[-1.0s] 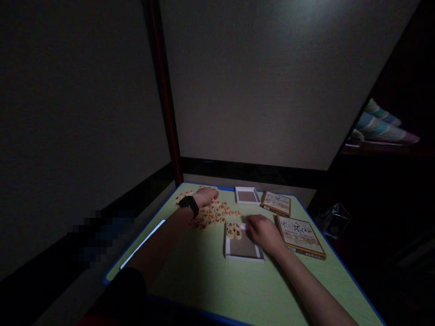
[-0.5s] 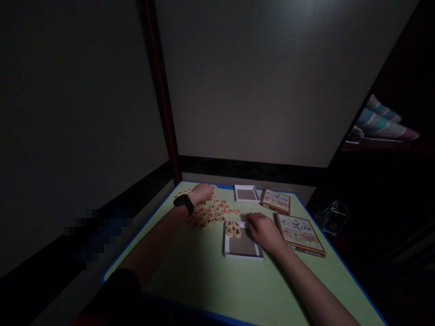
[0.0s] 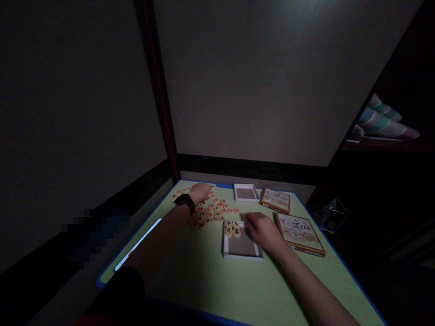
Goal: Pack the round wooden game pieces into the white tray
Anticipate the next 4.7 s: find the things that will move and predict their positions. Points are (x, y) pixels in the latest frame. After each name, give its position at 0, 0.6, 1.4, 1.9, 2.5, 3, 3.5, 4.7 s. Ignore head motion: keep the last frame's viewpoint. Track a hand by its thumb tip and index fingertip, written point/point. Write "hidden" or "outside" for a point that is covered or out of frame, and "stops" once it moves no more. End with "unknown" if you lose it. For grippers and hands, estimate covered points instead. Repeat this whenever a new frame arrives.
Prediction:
pair of round wooden game pieces: hidden hidden (241, 210) (237, 213) (239, 215) (231, 236) (227, 239) (225, 239)
left hand: (207, 196)/(208, 193) (219, 193)/(218, 192) (242, 215)/(239, 210) (238, 207)/(234, 209) (244, 215)/(239, 212) (224, 204)/(220, 213) (223, 216)/(222, 225) (224, 217)/(222, 225)
right hand: (247, 220)/(245, 223) (250, 213)/(247, 210) (247, 211)/(244, 206) (243, 216)/(240, 210) (241, 220)/(238, 211) (234, 240)/(233, 240) (233, 245)/(228, 242) (230, 245)/(222, 233)

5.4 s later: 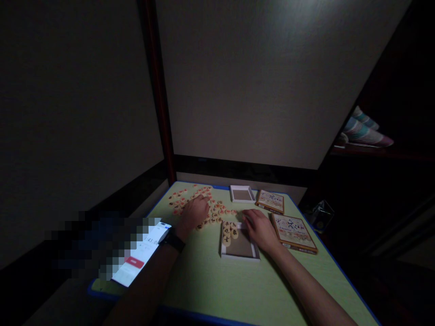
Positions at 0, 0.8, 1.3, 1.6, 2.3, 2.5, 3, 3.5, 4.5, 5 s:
left hand: (206, 204)/(208, 203) (212, 212)/(217, 209) (213, 212)/(216, 209) (214, 212)/(217, 209) (223, 219)/(226, 218) (224, 221)/(224, 221) (222, 220)/(221, 217) (219, 209)/(221, 210) (241, 228)/(238, 231) (229, 216)/(228, 222)
right hand: (245, 218)/(241, 215) (240, 223)/(234, 221) (240, 223)/(235, 222) (239, 224)/(234, 222) (238, 225)/(232, 223) (238, 225)/(232, 224) (238, 226)/(233, 224) (238, 225)/(233, 224) (225, 201)/(222, 201) (222, 202)/(217, 205)

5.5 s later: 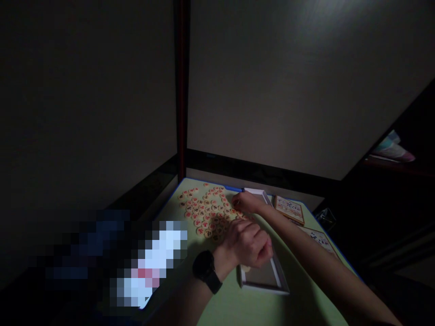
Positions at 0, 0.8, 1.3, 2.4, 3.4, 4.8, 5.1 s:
pair of round wooden game pieces: hidden hidden hidden hidden (250, 210) (264, 220) (265, 225)
left hand: (263, 237)/(260, 244) (271, 250)/(265, 253) (274, 248)/(268, 252) (274, 249)/(267, 252) (245, 201)/(243, 210) (265, 226)/(254, 216) (265, 227)/(255, 217)
right hand: (238, 206)/(232, 208) (226, 206)/(223, 208) (221, 206)/(221, 208) (232, 210)/(226, 214) (256, 212)/(250, 202) (268, 224)/(269, 213) (266, 229)/(263, 216)

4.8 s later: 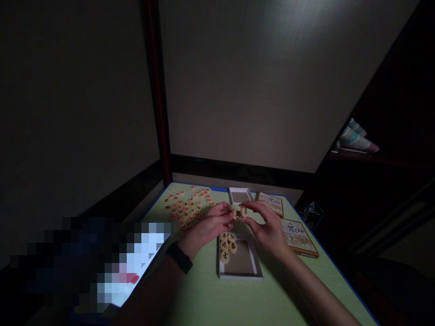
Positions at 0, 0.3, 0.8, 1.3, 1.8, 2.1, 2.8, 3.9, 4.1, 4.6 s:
pair of round wooden game pieces: (239, 214) (239, 218) (239, 218) (238, 217) (241, 247) (237, 258) stops
left hand: (237, 218)/(231, 211) (237, 219)/(232, 212) (237, 217)/(229, 214) (237, 216)/(229, 214) (222, 210)/(220, 220) (221, 217)/(218, 221) (222, 218)/(218, 221) (191, 199)/(192, 203) (186, 208)/(191, 208) (188, 208)/(192, 210)
right hand: (242, 217)/(242, 206) (240, 221)/(235, 209) (239, 222)/(235, 213) (240, 221)/(238, 216) (245, 252)/(243, 250) (244, 264)/(238, 264) (242, 261)/(237, 263) (250, 230)/(247, 230) stops

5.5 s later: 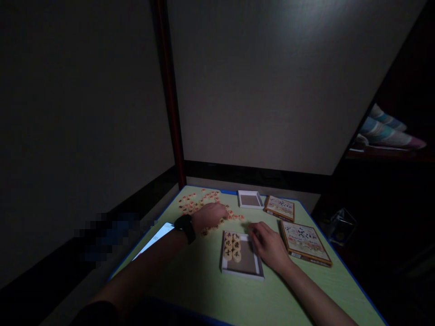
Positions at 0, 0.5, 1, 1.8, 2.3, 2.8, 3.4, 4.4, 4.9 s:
pair of round wooden game pieces: hidden hidden hidden hidden (251, 226) (249, 225) (248, 230) (249, 245) (246, 246)
left hand: (220, 220)/(226, 221) (222, 222)/(226, 222) (217, 215)/(214, 214) (235, 216)/(232, 214) (249, 228)/(258, 223) (247, 228)/(252, 223) (250, 235)/(252, 232) (245, 257)/(250, 242) (242, 260)/(252, 236)
right hand: (253, 232)/(248, 230) (253, 232)/(248, 230) (253, 233)/(248, 231) (252, 226)/(250, 225) (255, 225)/(251, 220) (256, 226)/(254, 219) (252, 230)/(250, 222) (245, 253)/(239, 250) (239, 254)/(237, 247)

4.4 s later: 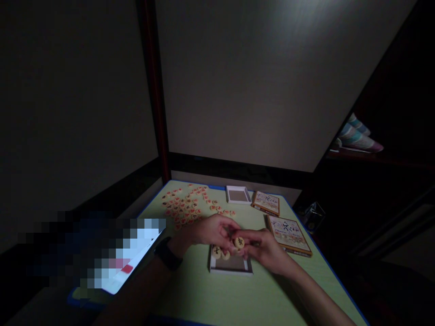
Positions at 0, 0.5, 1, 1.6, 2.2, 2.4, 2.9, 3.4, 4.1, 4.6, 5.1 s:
pair of round wooden game pieces: (239, 243) (236, 244) (237, 242) (229, 250) (221, 259) (218, 261) (222, 256) (216, 263) stops
left hand: (236, 255)/(240, 238) (233, 259)/(242, 232) (236, 246)/(239, 230) (234, 247)/(236, 227) (215, 216)/(224, 207) (216, 216)/(224, 208) (217, 220)/(226, 211) (219, 220)/(227, 212) (218, 216)/(224, 209) (206, 196)/(207, 192) (193, 219)/(194, 217)
right hand: (235, 251)/(229, 248) (229, 253)/(226, 245) (230, 248)/(227, 239) (235, 247)/(227, 237) (219, 264)/(220, 257) (217, 268)/(217, 261) (218, 269)/(218, 254) (214, 282)/(217, 261) (219, 278)/(220, 266) (236, 244)/(233, 243) (240, 235)/(237, 236)

